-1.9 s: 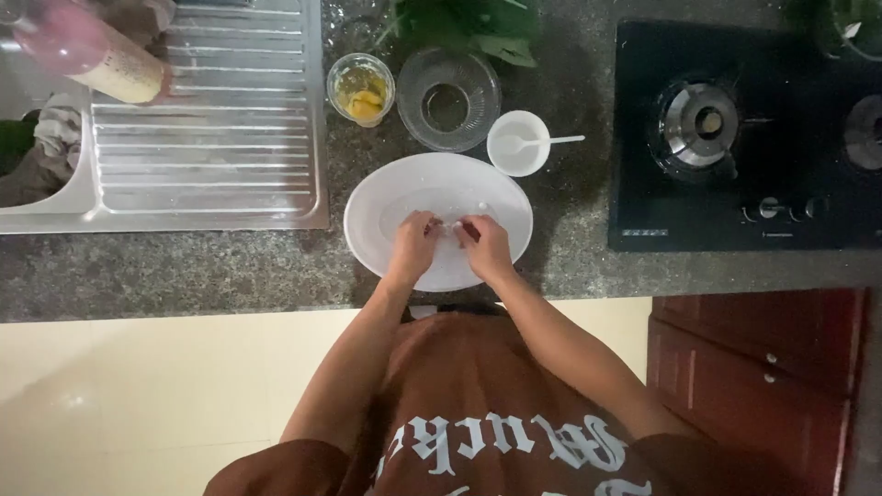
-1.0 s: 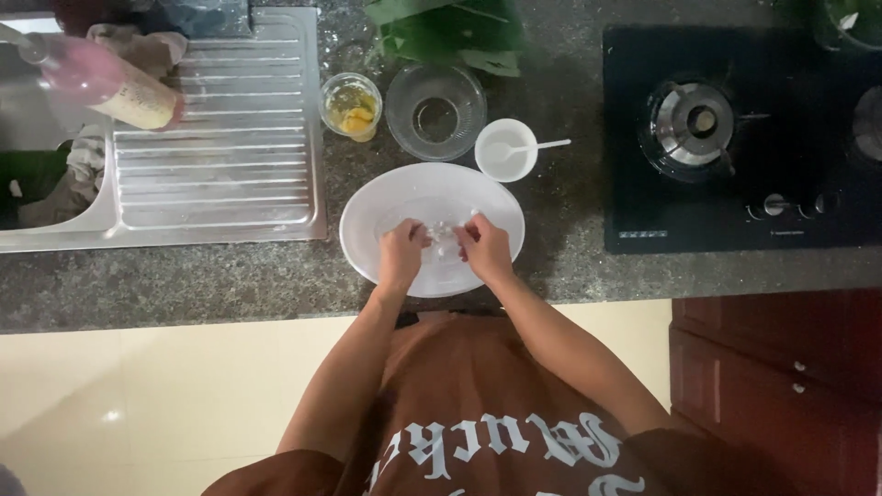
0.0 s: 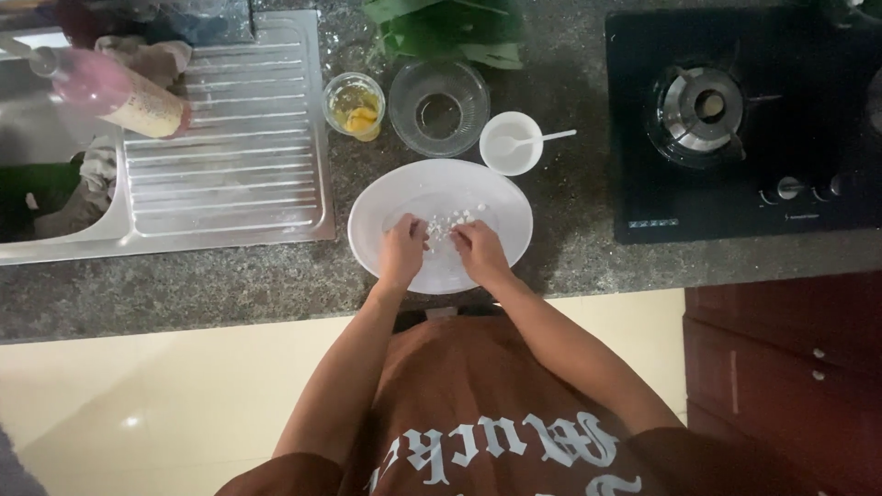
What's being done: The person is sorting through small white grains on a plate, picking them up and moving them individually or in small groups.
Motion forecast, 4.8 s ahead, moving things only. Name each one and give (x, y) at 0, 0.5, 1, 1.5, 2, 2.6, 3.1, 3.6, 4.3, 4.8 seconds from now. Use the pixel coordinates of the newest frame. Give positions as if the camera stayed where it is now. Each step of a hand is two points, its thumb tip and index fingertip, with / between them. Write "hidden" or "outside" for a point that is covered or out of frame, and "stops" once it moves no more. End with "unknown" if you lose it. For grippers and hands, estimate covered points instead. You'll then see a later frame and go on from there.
left hand: (421, 225)/(423, 226) (448, 246)/(446, 227) (434, 225)/(436, 220) (427, 223)/(430, 230) (427, 228)/(426, 231) (438, 236)/(437, 234) (433, 228)/(435, 225) (434, 226)/(437, 223) (433, 231)/(433, 228) (435, 245)/(429, 227)

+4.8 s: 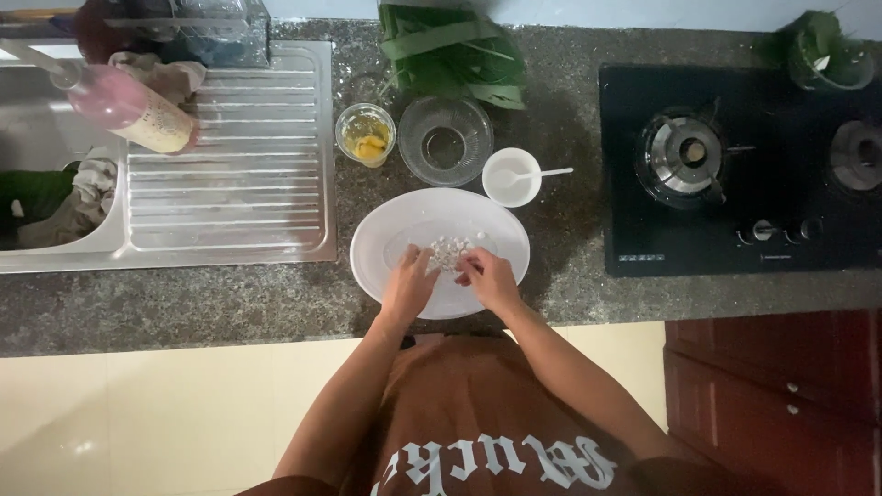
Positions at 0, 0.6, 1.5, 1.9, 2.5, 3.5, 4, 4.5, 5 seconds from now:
left hand: (437, 271)/(432, 254) (426, 267)/(425, 268) (433, 259)/(431, 258) (426, 254)/(427, 250) (426, 264)/(426, 260) (431, 252)/(429, 249) (436, 274)/(427, 253) (432, 261)/(431, 254) (441, 254)/(438, 254)
right hand: (460, 261)/(460, 263) (471, 258)/(468, 261) (460, 254)/(462, 249) (462, 253)/(464, 246) (462, 249)/(463, 248) (462, 243)/(461, 252) (466, 254)/(464, 243) (458, 252)/(464, 265) (470, 248)/(467, 249)

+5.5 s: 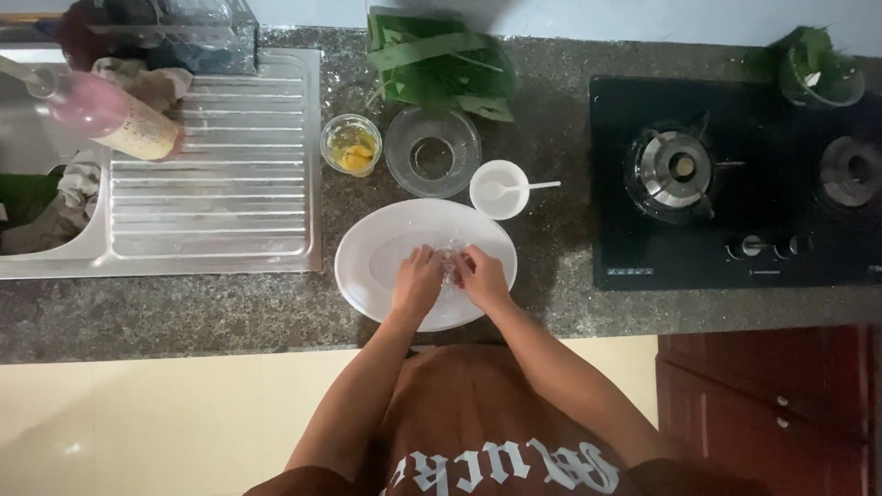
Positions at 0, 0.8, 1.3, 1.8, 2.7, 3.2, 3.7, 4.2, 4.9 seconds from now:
pile of small white grains: (451, 259) (436, 262) (428, 264) (424, 263) (434, 266) (442, 262) (450, 257) (437, 257) (429, 263)
left hand: (443, 266)/(440, 261) (424, 265)/(423, 266) (410, 259)/(412, 267) (415, 269)/(412, 263) (416, 265)/(417, 265) (424, 267)/(427, 265) (436, 266)/(433, 266) (423, 264)/(422, 260) (412, 261)/(414, 259)
right hand: (454, 255)/(455, 261) (440, 266)/(441, 274) (444, 259)/(444, 269) (429, 266)/(435, 262) (443, 256)/(448, 263) (456, 249)/(458, 262) (457, 269)/(461, 256) (439, 266)/(438, 263) (440, 257)/(442, 263)

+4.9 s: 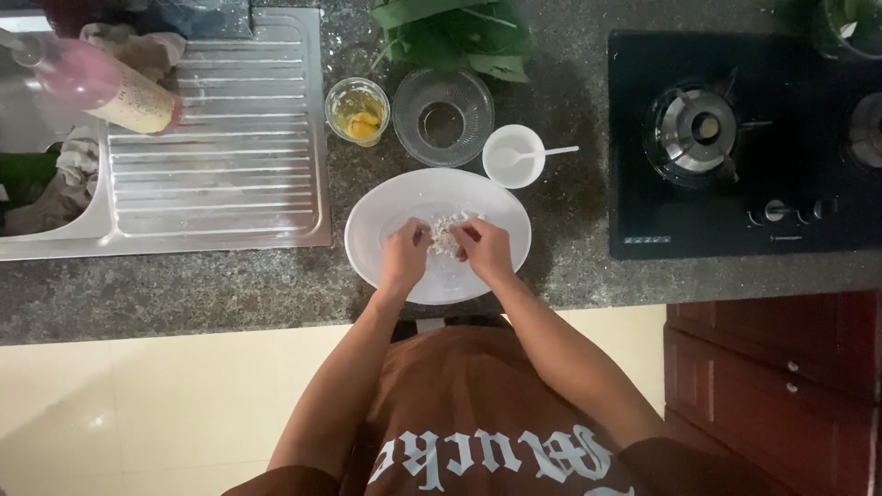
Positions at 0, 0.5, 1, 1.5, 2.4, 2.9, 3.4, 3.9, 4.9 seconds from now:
pile of small white grains: (444, 234) (440, 233) (445, 232) (447, 232) (454, 230) (463, 224) (451, 225) (449, 233) (451, 235)
left hand: (427, 233)/(428, 230) (422, 229)/(426, 232) (433, 228)/(429, 221) (428, 228)/(428, 229) (436, 224)/(434, 228) (457, 230)/(454, 230) (452, 235)/(452, 235) (438, 234)/(435, 229) (439, 234)/(442, 235)
right hand: (455, 228)/(457, 235) (448, 242)/(443, 241) (452, 232)/(452, 235) (454, 242)/(453, 240) (484, 225)/(484, 220) (462, 236)/(463, 236) (443, 246)/(450, 242) (460, 235)/(460, 229) (460, 226)/(467, 238)

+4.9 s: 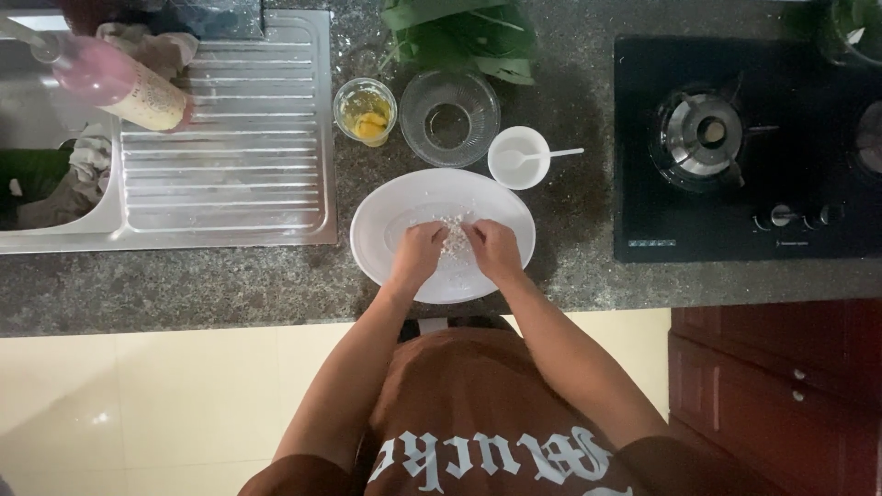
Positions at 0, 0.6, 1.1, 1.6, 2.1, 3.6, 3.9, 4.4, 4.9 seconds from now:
left hand: (442, 233)/(445, 235) (438, 231)/(438, 235) (442, 249)/(437, 221) (436, 241)/(439, 239) (442, 236)/(444, 234) (442, 235)/(441, 234) (434, 241)/(437, 237) (445, 228)/(443, 226) (429, 225)/(430, 214)
right hand: (463, 226)/(470, 239) (468, 236)/(464, 225) (453, 233)/(460, 232) (466, 233)/(464, 228) (465, 228)/(462, 227) (454, 233)/(460, 233) (459, 233)/(461, 232) (461, 223)/(455, 215) (448, 220)/(453, 220)

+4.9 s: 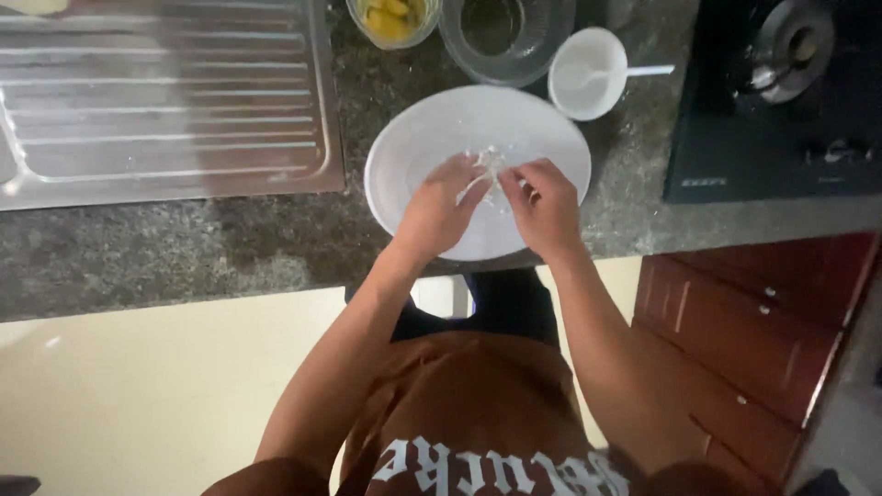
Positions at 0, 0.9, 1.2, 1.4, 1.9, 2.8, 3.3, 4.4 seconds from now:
left hand: (485, 186)/(483, 169) (515, 233)/(519, 219) (485, 281)/(489, 286) (470, 272)/(474, 275) (462, 268)/(464, 264) (478, 337)/(499, 337) (480, 164)/(479, 152) (493, 200)/(500, 168)
right hand: (503, 176)/(506, 174) (527, 171)/(520, 164) (543, 172)/(531, 169) (539, 166)/(532, 166) (501, 178)/(500, 150) (520, 175)/(517, 166) (513, 182)/(507, 173) (510, 190)/(508, 173)

